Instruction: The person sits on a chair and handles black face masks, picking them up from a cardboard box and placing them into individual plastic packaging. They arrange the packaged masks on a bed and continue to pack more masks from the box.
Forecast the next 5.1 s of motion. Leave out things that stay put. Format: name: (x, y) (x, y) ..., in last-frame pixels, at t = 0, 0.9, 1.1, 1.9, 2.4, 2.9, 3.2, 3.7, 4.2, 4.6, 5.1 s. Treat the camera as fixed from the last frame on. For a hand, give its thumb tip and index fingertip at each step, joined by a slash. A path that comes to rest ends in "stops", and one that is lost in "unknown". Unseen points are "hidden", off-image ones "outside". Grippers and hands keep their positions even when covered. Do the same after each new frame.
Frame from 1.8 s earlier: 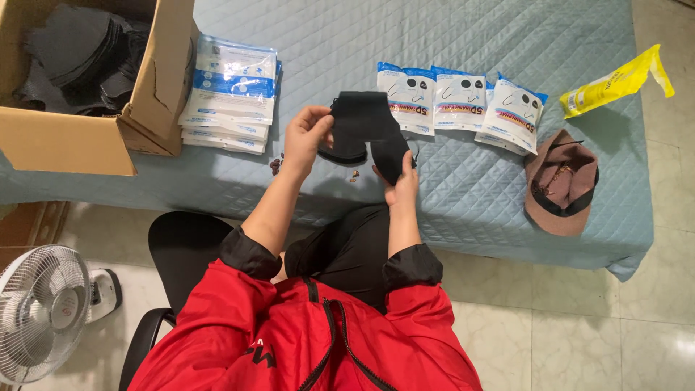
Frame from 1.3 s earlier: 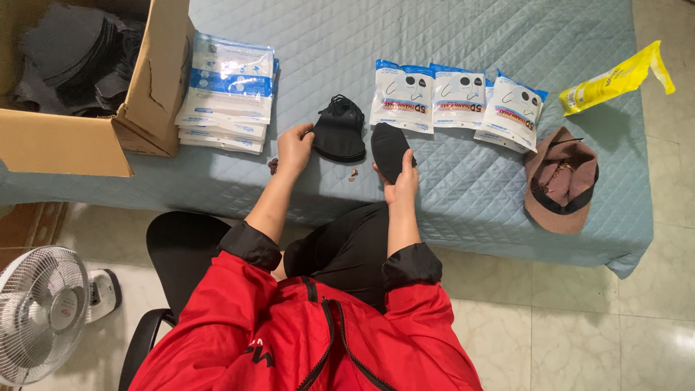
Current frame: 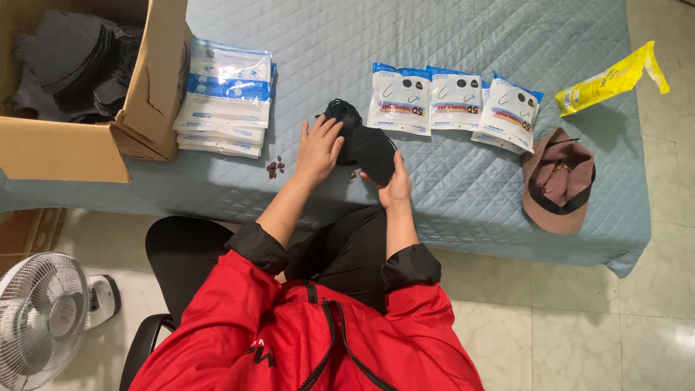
stack of black face masks: (342, 122) (342, 122) (342, 122) (342, 122) (342, 122) (342, 122) (342, 122) (343, 125) (341, 107) (316, 173) (211, 288)
left hand: (344, 137)/(342, 123) (347, 145)/(352, 140) (341, 131)/(345, 124) (314, 135)/(307, 122) (345, 150)/(346, 143) (316, 134)/(317, 123) (325, 136)/(310, 118) (334, 146)/(318, 131) (334, 144)/(324, 133) (330, 166)/(326, 150) (285, 220)/(273, 193)
right hand: (398, 149)/(382, 150) (392, 148)/(380, 145) (399, 147)/(388, 146) (394, 148)/(386, 147) (381, 151)/(375, 151) (396, 150)/(384, 147) (383, 152)/(378, 147) (380, 152)/(377, 147) (379, 151)/(378, 145) (373, 160)/(370, 148) (321, 216)/(322, 210)

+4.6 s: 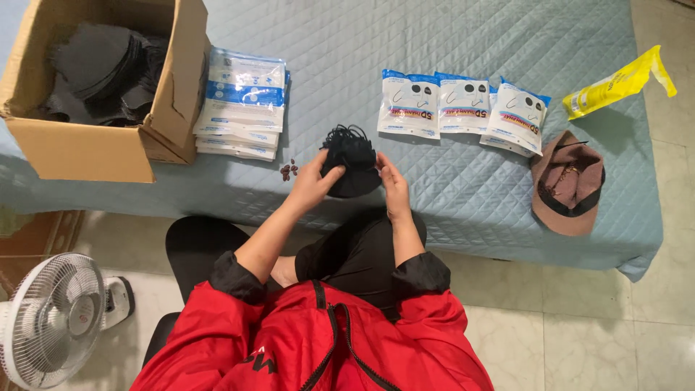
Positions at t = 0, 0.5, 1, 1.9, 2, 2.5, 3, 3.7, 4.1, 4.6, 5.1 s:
stack of black face masks: (351, 165) (286, 248) (213, 309) (162, 262) (164, 259) (141, 289) (160, 376) (227, 348) (252, 332) outside (236, 342)
white and blue plastic mask pouch: (244, 93) (244, 93) (244, 93) (244, 93) (244, 95) (285, 135) (281, 229) (304, 236) (304, 244) (288, 251) (274, 260)
left hand: (343, 170)/(338, 154) (299, 223)/(287, 196) (293, 278)/(297, 234) (254, 256)/(252, 238) (253, 256)/(251, 237) (259, 261)/(256, 238) (283, 279)/(284, 251) (291, 257)/(288, 235) (297, 252)/(299, 238) (300, 280)/(290, 267) (305, 273)/(299, 252)
right hand: (384, 165)/(380, 153) (333, 219)/(334, 213) (296, 260)/(297, 256) (264, 125)/(264, 115) (266, 118)/(268, 119) (315, 150)/(317, 156) (309, 250)/(318, 253) (301, 260)/(310, 265) (297, 266)/(305, 269) (307, 259)/(312, 264) (303, 262)/(306, 267)

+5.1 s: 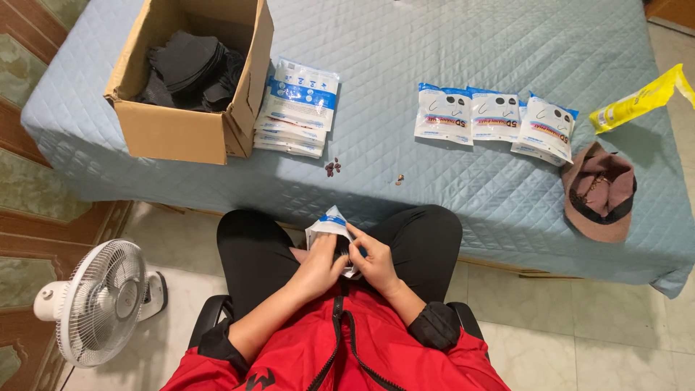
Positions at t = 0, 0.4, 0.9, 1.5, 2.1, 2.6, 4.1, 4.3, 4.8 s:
white and blue plastic mask pouch: (331, 231) (352, 258) (350, 264) (347, 269) (343, 263) (355, 258) (353, 229) stops
left hand: (349, 256)/(343, 238) (336, 286)/(352, 232) (334, 267)/(325, 262) (344, 268)/(334, 270) (342, 266)/(347, 258) (339, 275)/(334, 268) (329, 246)/(328, 236) (324, 247)/(323, 240) (316, 242)/(314, 249)
right hand: (349, 245)/(351, 251) (360, 247)/(365, 252) (353, 281)/(342, 246) (351, 268)/(343, 269) (356, 260)/(348, 258) (376, 244)/(370, 242) (376, 232)/(380, 229) (375, 230)/(379, 226) (376, 228)/(378, 223)

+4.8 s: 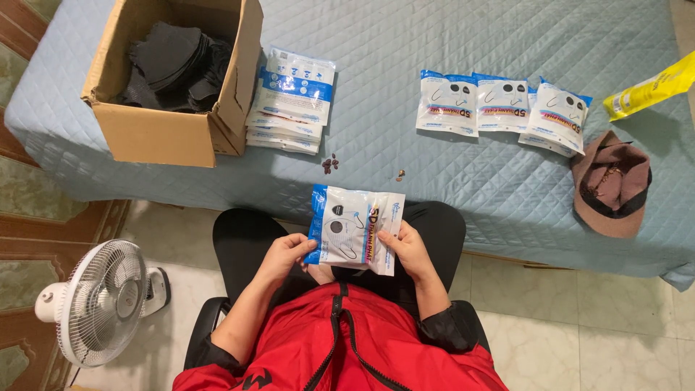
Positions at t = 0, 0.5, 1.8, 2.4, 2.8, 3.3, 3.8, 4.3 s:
white and blue plastic mask pouch: (355, 228) (409, 182) (504, 108) stops
left hand: (315, 242)/(313, 249) (284, 240)/(281, 242) (283, 245)/(280, 247) stops
right hand: (376, 229)/(379, 223) (427, 193)/(433, 187) (507, 128)/(499, 141) (442, 156)/(439, 162) (440, 160)/(439, 165) stops

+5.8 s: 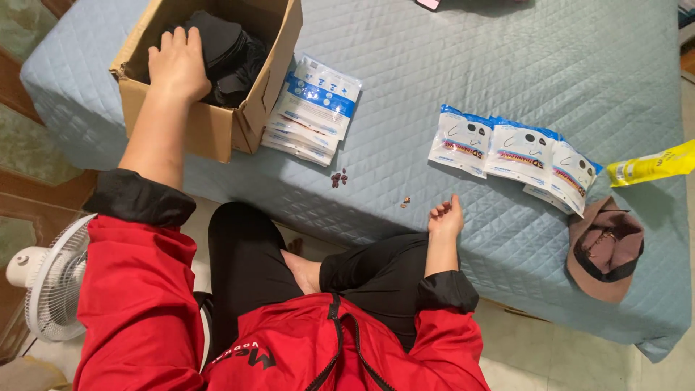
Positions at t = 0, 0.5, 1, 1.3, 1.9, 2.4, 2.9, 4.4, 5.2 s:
thick stack of black face masks: (215, 43) (217, 39) (215, 36) (187, 21) (264, 56) (361, 192) (366, 198) (415, 186) (422, 176)
left hand: (199, 78)/(193, 36) (196, 66)/(199, 38) (196, 54)/(196, 43) (171, 21)/(156, 17) (242, 73)/(242, 58) (353, 196)/(353, 184) (351, 200)/(354, 187) (392, 193)/(408, 182) (393, 178)/(400, 151)
right hand: (455, 197)/(453, 194) (454, 195)/(453, 192) (455, 195)/(454, 192) (454, 193)/(453, 191) (457, 177)/(454, 178) (368, 195)/(376, 173) (381, 198)/(376, 184) (441, 176)/(394, 179) (439, 177)/(417, 173)

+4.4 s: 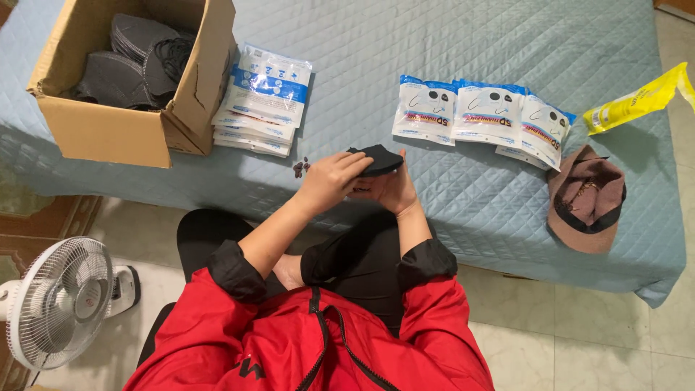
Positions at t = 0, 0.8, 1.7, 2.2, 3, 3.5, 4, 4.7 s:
thick stack of black face masks: (375, 162) (383, 153) (415, 148) (411, 144) (402, 160) (392, 158) stops
single black face mask: hidden hidden (374, 120) (356, 140) (356, 147) (351, 152) (361, 138) (361, 138)
left hand: (357, 174)/(370, 160) (356, 158)/(359, 128) (348, 131)/(343, 130) (335, 145)/(336, 136) (338, 151)/(340, 140) (334, 153)/(330, 140) (366, 154)/(362, 136) (364, 162)/(356, 143)
right hand: (407, 149)/(360, 159) (406, 149)/(383, 149) (417, 148)/(409, 146) (429, 155)/(418, 146) (414, 169)/(407, 168) (403, 167)/(398, 166) (395, 167)/(392, 165) (394, 166)/(393, 164)

